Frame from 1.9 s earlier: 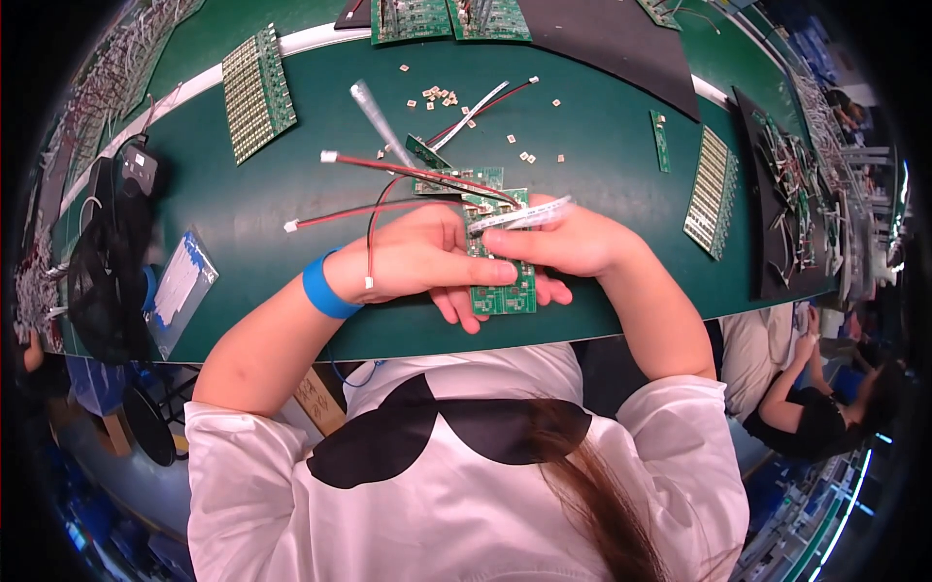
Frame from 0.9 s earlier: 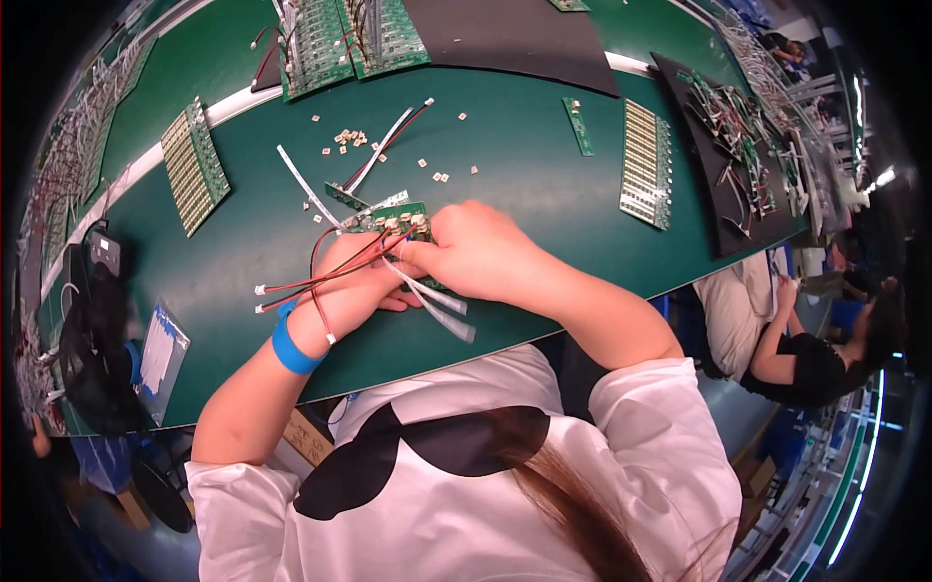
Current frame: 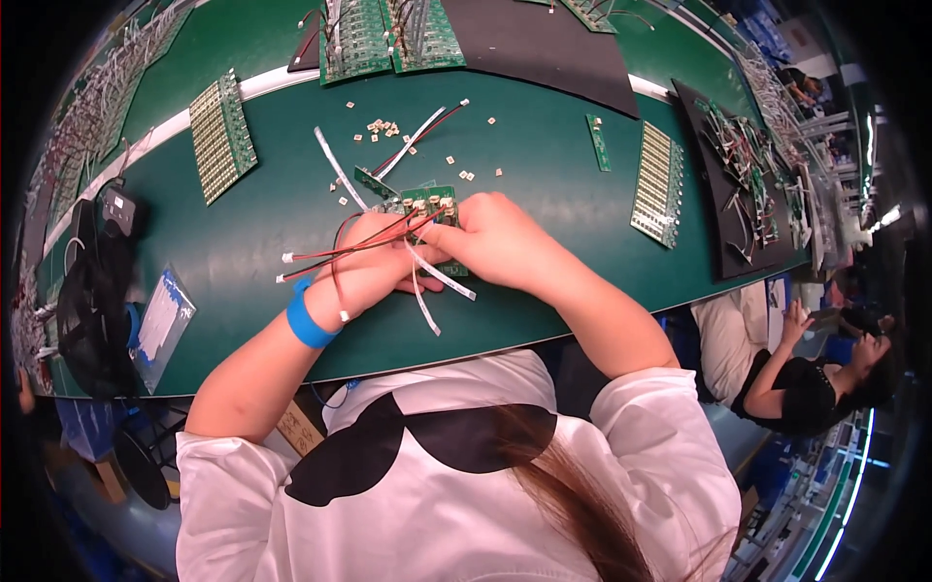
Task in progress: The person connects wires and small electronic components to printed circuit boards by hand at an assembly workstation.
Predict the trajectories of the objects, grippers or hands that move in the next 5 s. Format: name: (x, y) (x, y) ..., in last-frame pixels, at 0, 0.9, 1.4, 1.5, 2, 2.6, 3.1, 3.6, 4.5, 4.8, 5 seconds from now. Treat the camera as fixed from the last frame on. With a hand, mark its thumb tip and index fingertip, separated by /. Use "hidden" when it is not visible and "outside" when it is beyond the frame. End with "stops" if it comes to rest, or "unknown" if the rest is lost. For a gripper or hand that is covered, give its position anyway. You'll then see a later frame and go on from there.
green circuit board with wires: (418, 230) (421, 256) (446, 248) (442, 254) (433, 257) (439, 241) (432, 238) (428, 232) (436, 222) (435, 239) (417, 210)
green circuit board with wires: (444, 226) (447, 250) (471, 238) (466, 244) (453, 243) (458, 236) (445, 226) (443, 213) (484, 180) (489, 162) (491, 151)
green circuit board with wires: (376, 185) (376, 185) (376, 185) (376, 185) (376, 185) (376, 185) (376, 185) (376, 185) (376, 185) (372, 200) (363, 163)
left hand: (446, 247)/(448, 238) (421, 229)/(443, 286) (459, 275)/(435, 263) (461, 281)/(460, 261) (449, 267)/(446, 259) (456, 254)/(452, 258) (458, 257)/(463, 258) (455, 249)/(460, 250) (451, 251)/(443, 256) (418, 252)/(433, 228) (390, 210)/(411, 185)
right hand: (429, 227)/(467, 244) (440, 274)/(450, 206) (471, 201)/(440, 239) (462, 206)/(440, 248) (418, 227)/(444, 258) (418, 196)/(429, 241) (405, 198)/(444, 238) (408, 203)/(457, 232) (449, 155)/(490, 200) (551, 63)/(561, 66) (491, 88)/(524, 90)

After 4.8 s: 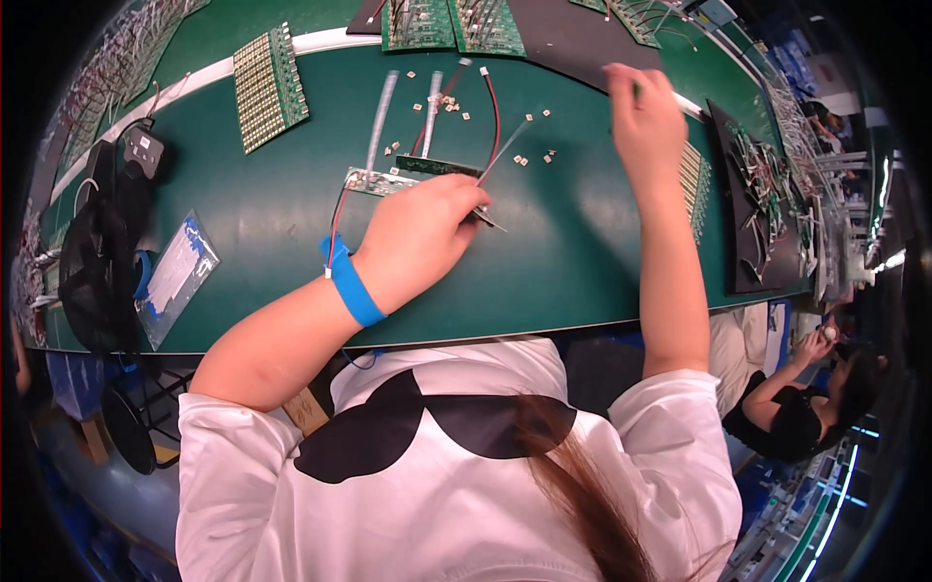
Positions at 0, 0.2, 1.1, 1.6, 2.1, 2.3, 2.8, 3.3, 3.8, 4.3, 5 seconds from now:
green circuit board with wires: (484, 217) (468, 187) (451, 154) stops
green circuit board with wires: (552, 148) (552, 137) (554, 104) stops
green circuit board with wires: (440, 167) (428, 131) (390, 109) stops
LED circuit board panel: (695, 189) (695, 189) (695, 189) (695, 189) (695, 189) (686, 191) (631, 277) (516, 350) (634, 281) (675, 182) (675, 182)
narrow LED circuit strip: hidden hidden hidden hidden hidden hidden hidden hidden (408, 347) (421, 315) (447, 358)
narrow LED circuit strip: hidden hidden hidden hidden hidden hidden hidden hidden (427, 345) (443, 305) (474, 357)
narrow LED circuit strip: hidden hidden hidden hidden hidden hidden hidden hidden (447, 343) (467, 298) (498, 356)
narrow LED circuit strip: hidden hidden hidden hidden hidden hidden hidden hidden (467, 342) (488, 291) (520, 355)
narrow LED circuit strip: hidden hidden hidden hidden hidden hidden hidden hidden (486, 340) (507, 283) (540, 353)
left hand: (467, 228)/(485, 206) (442, 183)/(467, 161) outside unknown
right hand: (619, 69)/(622, 74) (546, 82)/(577, 89) (710, 207)/(740, 196) unknown

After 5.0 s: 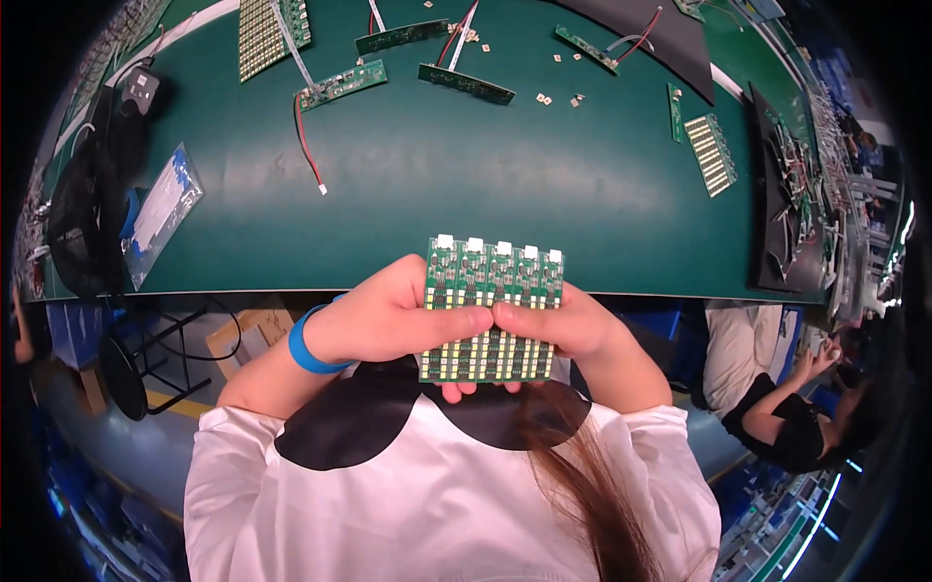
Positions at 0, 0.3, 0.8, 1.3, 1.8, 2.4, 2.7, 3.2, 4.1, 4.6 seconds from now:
narrow LED circuit strip: (435, 310) (439, 330) (436, 246) (463, 260) (459, 242) (458, 232) (464, 224) (419, 135) stops
narrow LED circuit strip: (467, 311) (469, 330) (460, 234) (492, 256) (488, 240) (487, 236) (487, 223) (494, 164) stops
narrow LED circuit strip: (497, 313) (497, 333) (584, 176) (581, 177) (581, 177) (581, 177) (581, 177) (582, 176) (514, 281) (504, 238)
narrow LED circuit strip: (523, 314) (522, 333) (601, 178) (597, 180) (597, 180) (597, 180) (597, 180) (599, 177) (538, 273) (528, 236)
narrow LED circuit strip: (548, 316) (544, 334) (617, 180) (614, 184) (614, 184) (614, 184) (614, 184) (617, 166) (563, 268) (551, 237)
left hand: (488, 327)/(511, 321) (444, 337)/(488, 315) (483, 256)/(494, 270) (508, 294)/(512, 293) (503, 284)/(500, 296) (498, 266)/(500, 273) (496, 264)/(495, 276) (445, 146)/(422, 160) (537, 293)/(534, 296) (524, 263)/(517, 254)
right hand: (504, 312)/(468, 311) (520, 327)/(453, 322) (586, 161)/(602, 209) (477, 260)/(493, 276) (454, 242)/(490, 280) (460, 219)/(498, 268) (457, 221)/(503, 254) (577, 143)/(637, 152) (528, 248)/(520, 292) (514, 226)/(508, 253)

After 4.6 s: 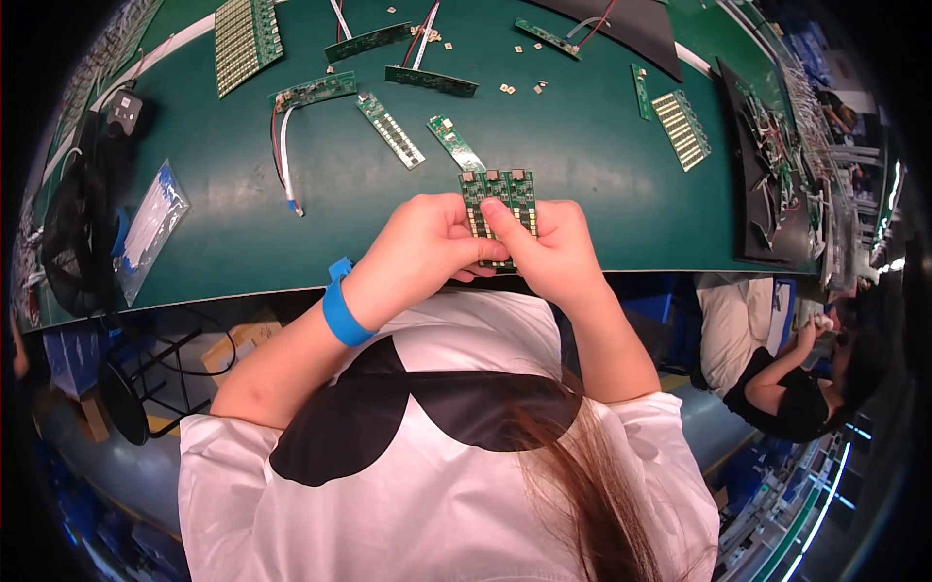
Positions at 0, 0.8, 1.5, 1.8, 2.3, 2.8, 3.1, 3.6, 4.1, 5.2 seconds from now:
narrow LED circuit strip: (390, 129) (390, 129) (390, 129) (390, 129) (390, 129) (390, 129) (390, 129) (369, 95) (379, 61) (379, 61)
narrow LED circuit strip: (457, 150) (457, 150) (457, 150) (457, 150) (457, 150) (457, 150) (457, 150) (415, 84) (421, 70) (421, 70)
narrow LED circuit strip: (476, 220) (472, 122) (472, 104) (472, 104) (472, 104) (472, 104) (472, 104) (468, 81) (459, 49) (459, 49)
narrow LED circuit strip: (501, 218) (564, 182) (509, 204) (505, 192) (507, 191) (535, 142) (528, 146) (517, 120) (510, 71) (510, 71)
narrow LED circuit strip: (524, 217) (589, 184) (531, 199) (527, 186) (527, 182) (613, 98) stops
narrow green board with white connector: (641, 92) (641, 92) (641, 92) (641, 92) (641, 92) (641, 92) (639, 86) (588, 86) (506, 93) (438, 140)
left hand: (500, 245)/(493, 238) (498, 153)/(461, 162) (521, 245)/(521, 225) (526, 236)/(525, 223) (525, 230)/(514, 221) (562, 173)/(552, 170) (521, 160)/(507, 143) (492, 178)/(509, 115) (462, 112)/(477, 73) (400, 112)/(411, 106)
right hand: (487, 209)/(484, 237) (592, 145)/(560, 206) (503, 193)/(523, 237) (501, 183)/(522, 228) (510, 180)/(537, 220) (632, 111)/(647, 137) (636, 102)/(648, 94) (604, 112)/(598, 115) (559, 127)/(550, 100) (504, 164)/(469, 140)

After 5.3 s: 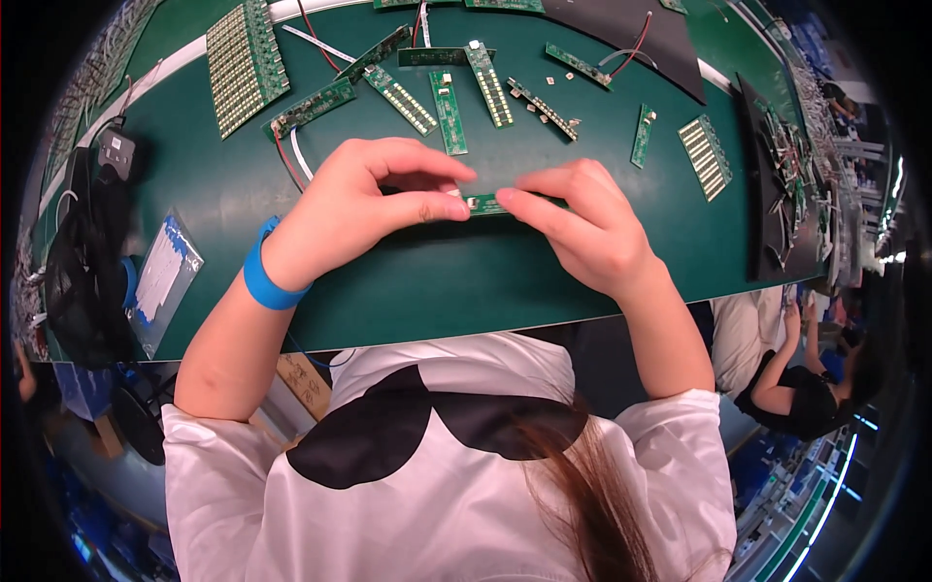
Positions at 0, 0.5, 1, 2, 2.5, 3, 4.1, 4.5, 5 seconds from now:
green circuit board with wires: (578, 65) (578, 65) (578, 65) (578, 65) (578, 65) (583, 64) (506, 241) (509, 246) (515, 259)
narrow green board with white connector: (485, 205) (455, 202) (467, 224) (446, 191) (468, 153) (465, 154) (470, 159) (470, 172) (469, 185)
left hand: (450, 193)/(459, 185) (439, 186)/(435, 182) (431, 170)/(430, 171) (419, 202)/(421, 180) (424, 185)/(424, 159) (427, 165)/(433, 139) (451, 227)/(454, 176) (449, 221)/(447, 170) (447, 215)/(461, 162)
right hand: (540, 222)/(517, 193) (522, 210)/(489, 195) (529, 208)/(499, 200) (505, 187)/(485, 187) (541, 136)/(556, 121) (622, 58)/(634, 41) (507, 193)/(506, 186) (502, 188)/(501, 181) (497, 187)/(501, 184)

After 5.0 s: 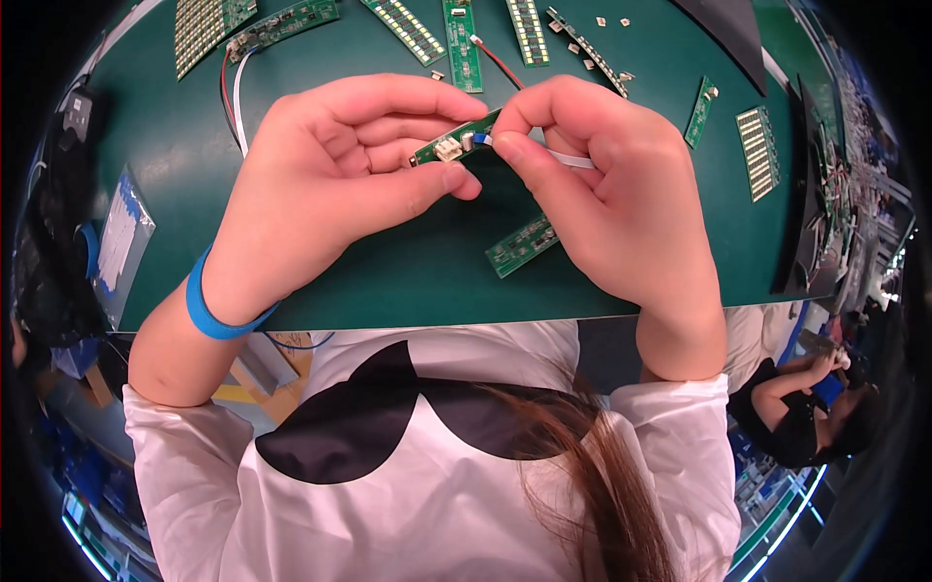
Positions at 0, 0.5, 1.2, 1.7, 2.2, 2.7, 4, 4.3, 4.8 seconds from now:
green circuit board with wires: (529, 242) (531, 246) (532, 253) (561, 245) (562, 247) (570, 263) (545, 269) (544, 262) (560, 264)
left hand: (439, 176)/(469, 102) (445, 162)/(471, 100) (437, 142)/(455, 97) (432, 132)/(460, 86) (436, 133)/(463, 92) (433, 135)/(469, 98) (432, 129)/(466, 95) (433, 126)/(462, 93) (436, 143)/(467, 102)
right hand: (517, 142)/(524, 139) (516, 134)/(521, 131) (515, 128)/(518, 129) (514, 121)/(526, 122) (510, 130)/(516, 130) (512, 144)/(519, 139) (492, 133)/(503, 134) (500, 140)/(508, 138) (509, 149)/(510, 138)

